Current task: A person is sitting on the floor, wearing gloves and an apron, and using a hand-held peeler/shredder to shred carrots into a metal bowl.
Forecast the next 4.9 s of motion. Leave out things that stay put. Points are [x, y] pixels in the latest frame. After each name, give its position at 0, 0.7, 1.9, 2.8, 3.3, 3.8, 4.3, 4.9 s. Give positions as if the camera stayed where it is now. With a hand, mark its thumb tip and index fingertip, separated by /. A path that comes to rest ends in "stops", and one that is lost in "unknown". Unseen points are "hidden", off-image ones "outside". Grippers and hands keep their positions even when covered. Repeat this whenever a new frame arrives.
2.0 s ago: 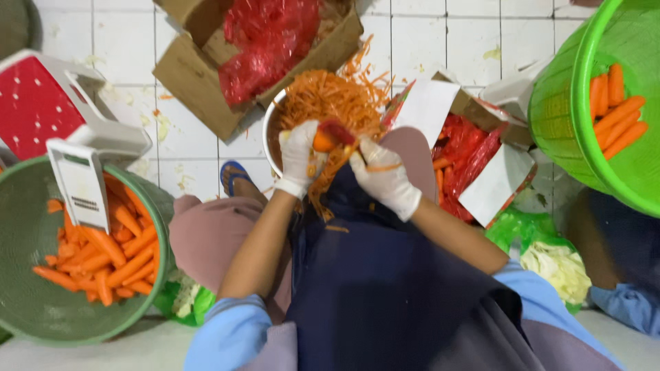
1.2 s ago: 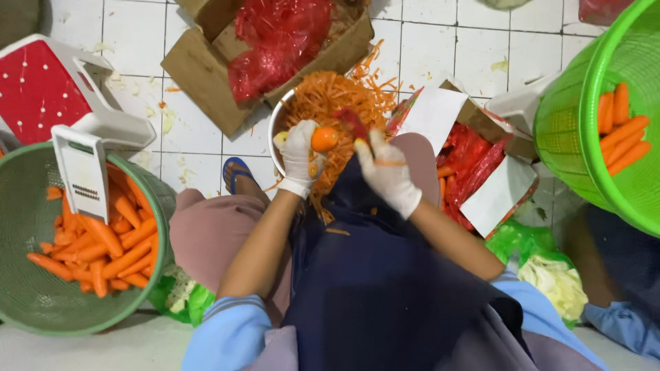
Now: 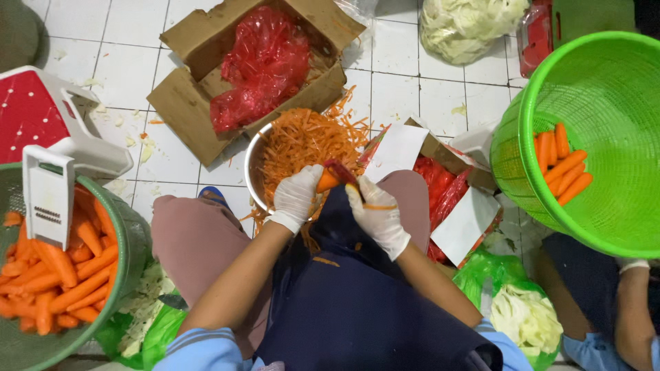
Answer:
red hand peeler: [341, 173] [359, 171] [325, 198] [330, 202] [527, 205] [481, 197] [405, 192] [460, 188]
orange carrot: [322, 180] [333, 176] [290, 178] [296, 195] [505, 175] [564, 166] stops
orange carrot: hidden hidden hidden hidden [416, 206] [416, 206] [423, 201] [432, 194]
left hand: [319, 196]/[319, 184] [323, 173]/[324, 176] [285, 178]/[286, 178] [300, 190]/[299, 188] [408, 200]/[412, 181] [297, 182]/[300, 172] [247, 201]/[250, 193] [312, 173]/[318, 161]
right hand: [349, 192]/[357, 182] [358, 193]/[370, 188] [328, 217]/[332, 218] [308, 231]/[318, 204] [541, 207]/[526, 193] [463, 202]/[470, 199] [394, 202]/[401, 192] [431, 196]/[455, 192]

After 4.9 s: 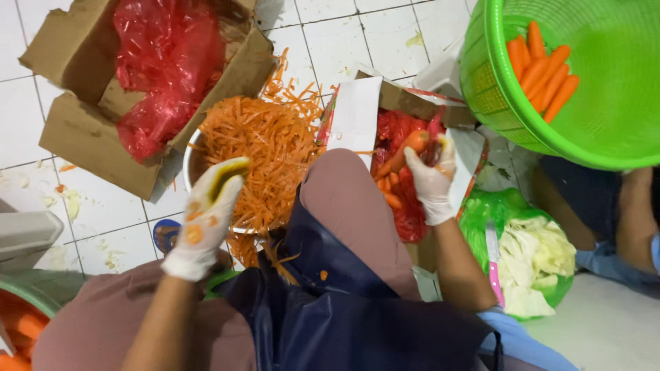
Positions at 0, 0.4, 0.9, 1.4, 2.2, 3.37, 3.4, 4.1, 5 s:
red hand peeler: [434, 134] [343, 137] [282, 200] [280, 153] [256, 191] [254, 200] [258, 183] [264, 148] [263, 144]
orange carrot: [403, 154] [303, 205] [255, 165] [261, 196] [231, 187] [243, 192] [244, 194] [239, 203] [244, 200]
left hand: [244, 182]/[248, 163] [306, 167]/[306, 142] [236, 136]/[241, 136] [251, 160]/[263, 161] [220, 162]/[230, 158] [231, 164]/[244, 158] [232, 165]/[245, 160] [231, 167]/[246, 166] [237, 168]/[260, 172]
right hand: [404, 153]/[430, 140] [320, 175]/[332, 162] [296, 223]/[298, 205] [292, 182]/[297, 165] [273, 213]/[279, 204] [267, 220]/[278, 215] [275, 208]/[285, 205] [282, 184]/[290, 181] [284, 181]/[297, 181]

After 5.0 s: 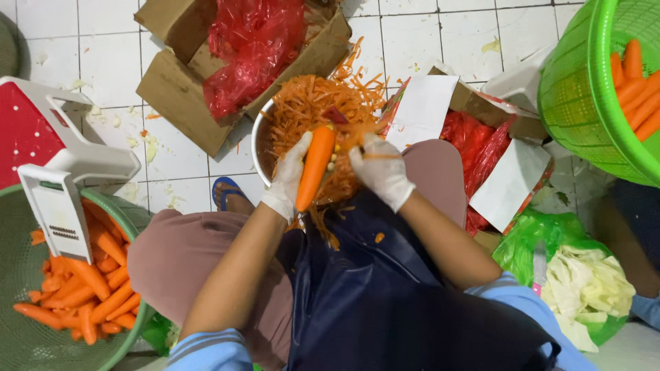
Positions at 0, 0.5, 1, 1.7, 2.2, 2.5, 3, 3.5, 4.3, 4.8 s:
red hand peeler: [338, 120] [336, 121] [339, 128] [336, 137] [356, 112] [320, 177] [326, 189] [369, 124] [344, 150] [344, 148]
orange carrot: [315, 167] [313, 165] [313, 169] [307, 164] [314, 165] [315, 160] [311, 159] [327, 188] [326, 158] [317, 160]
left hand: [312, 138]/[330, 146] [312, 136]/[327, 143] [314, 140]/[321, 149] [306, 131]/[320, 141] [317, 135]/[329, 144] [315, 136]/[332, 143] [306, 129]/[330, 142] [356, 191]/[354, 160] [325, 176]/[324, 161] [313, 177]/[312, 156]
right hand: [352, 157]/[363, 160] [349, 155]/[358, 160] [347, 160]/[357, 161] [345, 167]/[352, 164] [364, 143]/[372, 144] [336, 198]/[343, 187] [339, 204]/[341, 197] [372, 161]/[374, 158] [348, 178]/[357, 169] [347, 169]/[356, 159]

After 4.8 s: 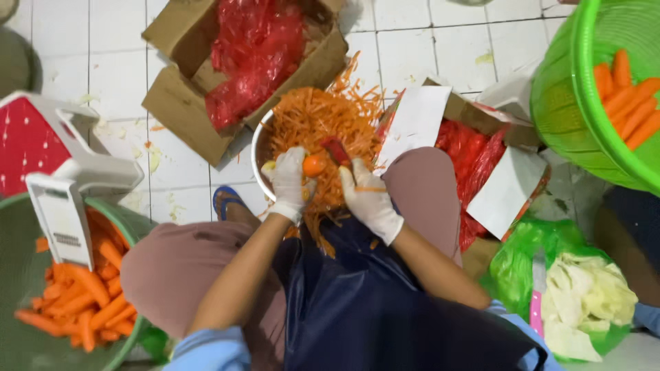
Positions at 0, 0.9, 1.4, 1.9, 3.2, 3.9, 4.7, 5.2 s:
red hand peeler: [338, 154] [350, 157] [367, 146] [369, 159] [378, 157] [365, 148] [629, 136] [591, 140]
orange carrot: [312, 166] [331, 169] [331, 170] [333, 173] [340, 155] [331, 164] [561, 132] [624, 95]
left hand: [309, 183]/[308, 162] [341, 189]/[337, 169] [323, 187]/[324, 176] [321, 172]/[321, 176] [359, 181]/[346, 170] [344, 186]/[331, 166] [549, 204]/[563, 125] [407, 137]/[410, 111]
right hand: [341, 174]/[350, 164] [356, 175]/[366, 167] [367, 175]/[378, 164] [371, 183]/[381, 174] [374, 186]/[372, 182] [362, 166]/[369, 157] [604, 130]/[606, 131] [563, 151]/[563, 142]

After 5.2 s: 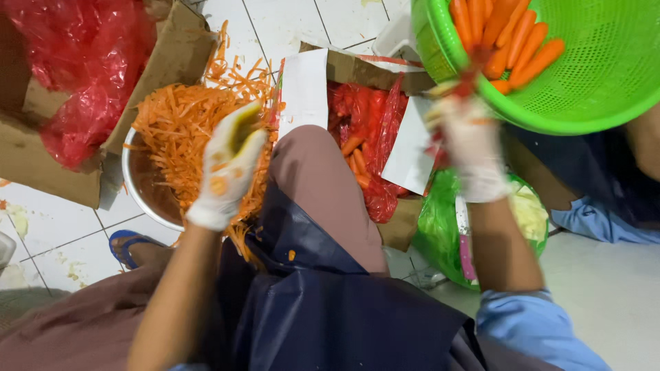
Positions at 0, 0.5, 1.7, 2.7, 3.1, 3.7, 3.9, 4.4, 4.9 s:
red hand peeler: [462, 91] [343, 135] [319, 172] [226, 239] [216, 182] [205, 180] [203, 192] [204, 162] [200, 153]
orange carrot: [499, 21] [477, 11] hidden hidden hidden hidden hidden hidden hidden
orange carrot: hidden hidden [283, 160] [222, 207] [226, 219] [208, 218] [198, 216] [200, 219] [203, 214]
left hand: [264, 139]/[256, 109] [151, 223]/[144, 198] [229, 212]/[218, 186] [205, 200]/[211, 189] [208, 208]/[218, 197] [198, 211]/[206, 196] [183, 212]/[193, 196] [183, 219]/[198, 202] [188, 218]/[199, 199]
right hand: [438, 108]/[438, 98] [348, 153]/[344, 136] [297, 198]/[306, 172] [247, 258]/[251, 242] [236, 207]/[247, 190] [225, 203]/[233, 182] [219, 217]/[226, 195] [220, 189]/[232, 168] [216, 178]/[231, 163]

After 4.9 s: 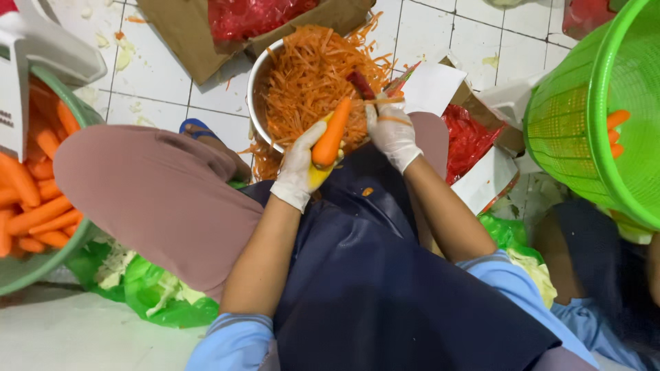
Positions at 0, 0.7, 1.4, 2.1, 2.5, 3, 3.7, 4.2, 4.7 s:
red hand peeler: [362, 86] [356, 101] [357, 86] [370, 79] [339, 135] [329, 152] [335, 131] [329, 151] [341, 111]
orange carrot: [331, 133] [333, 134] [332, 131] [334, 128] [329, 130] [323, 123] stops
left hand: [324, 127]/[332, 121] [325, 130]/[334, 127] [318, 128]/[330, 130] [317, 123]/[333, 137] [318, 127]/[331, 139] [307, 124]/[318, 132] [302, 121]/[325, 125] [313, 115]/[328, 124] [313, 120]/[322, 126]
right hand: [361, 111]/[374, 108] [361, 130]/[371, 125] [363, 115]/[372, 109] [371, 113]/[384, 99] [354, 161]/[358, 148] [352, 173]/[352, 156] [353, 156]/[357, 142] [346, 173]/[354, 156] [361, 137]/[367, 132]

